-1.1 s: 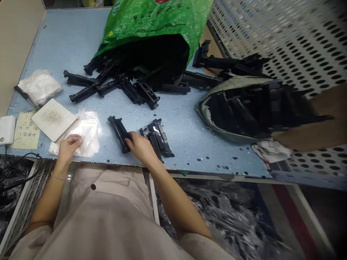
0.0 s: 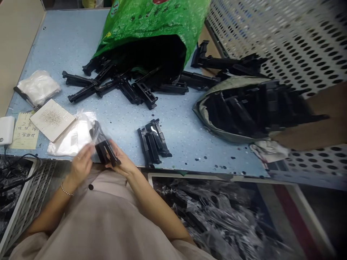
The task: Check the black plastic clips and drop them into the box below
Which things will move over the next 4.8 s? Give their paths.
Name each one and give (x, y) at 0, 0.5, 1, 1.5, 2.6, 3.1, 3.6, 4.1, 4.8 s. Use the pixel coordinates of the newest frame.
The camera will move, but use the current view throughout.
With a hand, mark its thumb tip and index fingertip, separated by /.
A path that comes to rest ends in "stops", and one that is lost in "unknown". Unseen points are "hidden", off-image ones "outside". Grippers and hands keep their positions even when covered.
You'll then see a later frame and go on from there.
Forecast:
black plastic clip: (104, 146) (156, 148) hidden hidden hidden hidden hidden hidden hidden
black plastic clip: (148, 146) (148, 146) (148, 146) (142, 143) (89, 149) (211, 150) hidden hidden hidden
clear plastic bag: (98, 137) (152, 145) hidden hidden hidden hidden hidden hidden hidden
clear plastic bag: hidden hidden hidden (85, 135) (82, 139) (208, 147) hidden hidden hidden
left hand: (88, 156)/(93, 146) (123, 174)/(136, 170) (90, 141)/(86, 140) (83, 139)/(75, 139) (76, 149)/(80, 135) (114, 156)/(119, 145) (95, 137)/(95, 139) (89, 138)/(84, 138) (90, 139)/(85, 142)
right hand: (107, 157)/(105, 138) (159, 159)/(163, 154) (256, 204)/(266, 219) (143, 148)/(143, 148) (90, 154)/(89, 157) (203, 163)/(196, 162) (264, 201)/(262, 193) (91, 136)/(93, 139) (91, 138)/(93, 141)

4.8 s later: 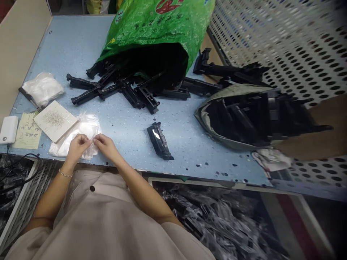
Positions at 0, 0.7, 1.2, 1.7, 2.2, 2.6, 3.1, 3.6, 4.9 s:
black plastic clip: (160, 141) (153, 146) (112, 143) (226, 186) hidden hidden hidden hidden hidden
black plastic clip: (147, 98) (147, 98) (147, 98) (147, 98) (147, 98) (147, 98) (147, 109) (120, 133) (138, 144)
black plastic clip: (132, 95) (132, 95) (132, 95) (132, 95) (132, 95) (132, 95) (132, 95) (132, 95) (118, 135)
clear plastic bag: (88, 136) (98, 140) (110, 139) (254, 181) hidden hidden hidden hidden hidden
left hand: (92, 141)/(87, 143) (94, 144)/(98, 137) (103, 158)/(111, 147) (121, 169)/(132, 160) (112, 158)/(118, 149) (114, 156)/(121, 149) (126, 132)/(123, 122) (123, 130)/(122, 130) (124, 127)/(123, 129)
right hand: (92, 139)/(94, 142) (160, 147)/(162, 144) (113, 151)/(115, 141) (224, 181)/(229, 188) (338, 224)/(325, 222) (197, 147)/(194, 142) (146, 121)/(151, 113) (130, 114)/(127, 128) (128, 112)/(126, 123)

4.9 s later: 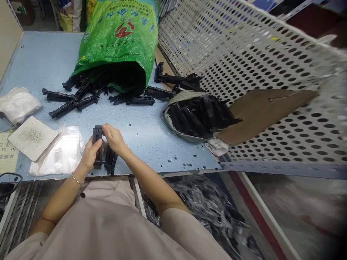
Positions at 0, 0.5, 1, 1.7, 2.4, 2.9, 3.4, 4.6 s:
black plastic clip: (98, 147) (93, 142) (93, 145) (82, 138) (86, 138) (88, 144) (99, 153) (119, 149)
black plastic clip: (140, 101) (140, 101) (132, 109) (133, 116) (133, 116) (133, 116) (132, 111) (86, 143)
left hand: (101, 139)/(102, 141) (93, 136)/(88, 131) (91, 134)/(81, 126) (90, 137)/(77, 121) (99, 144)/(89, 129) unknown
right hand: (104, 124)/(104, 134) (100, 139)/(103, 142) (132, 116)/(136, 109) (92, 155)/(96, 160) (96, 158)/(99, 163) (96, 164)/(99, 162) (126, 121)/(127, 119) (94, 142)/(95, 143)

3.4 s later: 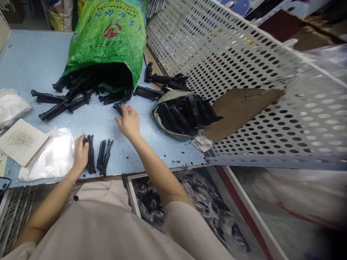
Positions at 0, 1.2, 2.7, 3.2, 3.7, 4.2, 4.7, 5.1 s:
black plastic clip: (91, 154) (110, 152) stops
black plastic clip: (120, 111) (76, 145) (98, 151) stops
black plastic clip: (111, 98) (111, 98) (67, 162) (86, 155) stops
black plastic clip: (79, 103) (79, 103) (79, 103) (86, 119) (87, 147) (83, 145) (92, 147) (67, 145)
left hand: (89, 142)/(87, 135) (76, 140)/(72, 132) (66, 153)/(59, 145) (84, 140)/(80, 130) (85, 138)/(92, 141) (82, 139)/(89, 141) (69, 154)/(67, 154) (56, 155)/(55, 158)
right hand: (116, 121)/(118, 119) (84, 144)/(87, 145) (81, 119)/(78, 118) (88, 120)/(87, 124) (92, 127)/(95, 131) (94, 156)/(91, 157) (101, 153)/(98, 148) (68, 157)/(68, 157)

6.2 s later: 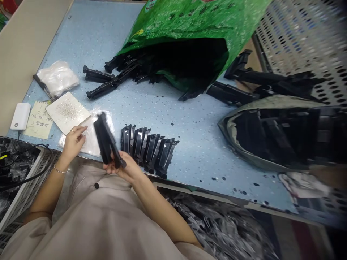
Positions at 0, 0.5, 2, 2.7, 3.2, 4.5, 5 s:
black plastic clip: (128, 141) (128, 141) (128, 141) (128, 125) (147, 152) (202, 158) hidden
black plastic clip: (108, 141) (99, 149) hidden hidden hidden hidden hidden
clear plastic bag: hidden hidden (89, 130) (105, 128) (140, 131) (201, 155) hidden
left hand: (83, 137)/(87, 128) (83, 139)/(89, 131) (78, 130)/(66, 117) (111, 135)/(103, 123) (120, 132)/(126, 120) (145, 179)/(164, 175) (99, 137)/(97, 136)
right hand: (107, 152)/(105, 155) (102, 158)/(103, 160) (286, 222)/(303, 226) (128, 137)/(118, 134) (143, 163)/(133, 160) (199, 168)/(200, 163) (291, 198)/(281, 188)

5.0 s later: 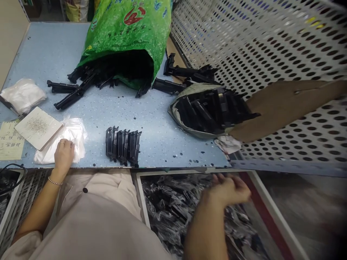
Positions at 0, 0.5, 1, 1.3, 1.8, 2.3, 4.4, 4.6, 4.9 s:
black plastic clip: (112, 144) (93, 140) (74, 132) (74, 155) (112, 137) hidden hidden hidden hidden
clear plastic bag: hidden (71, 141) (68, 143) (69, 138) (114, 136) hidden hidden hidden hidden
left hand: (75, 145)/(73, 144) (67, 142)/(66, 144) (61, 144)/(59, 144) (59, 145)/(64, 135) (88, 162)/(91, 151) (74, 145)/(74, 147) (82, 147)/(75, 144) (76, 144)/(76, 146) (74, 144)/(71, 146)
right hand: (210, 158)/(205, 153) (104, 134)/(99, 132) (80, 139)/(80, 139) (85, 159)/(82, 155) (125, 145)/(123, 139) (239, 179)/(242, 188) unknown

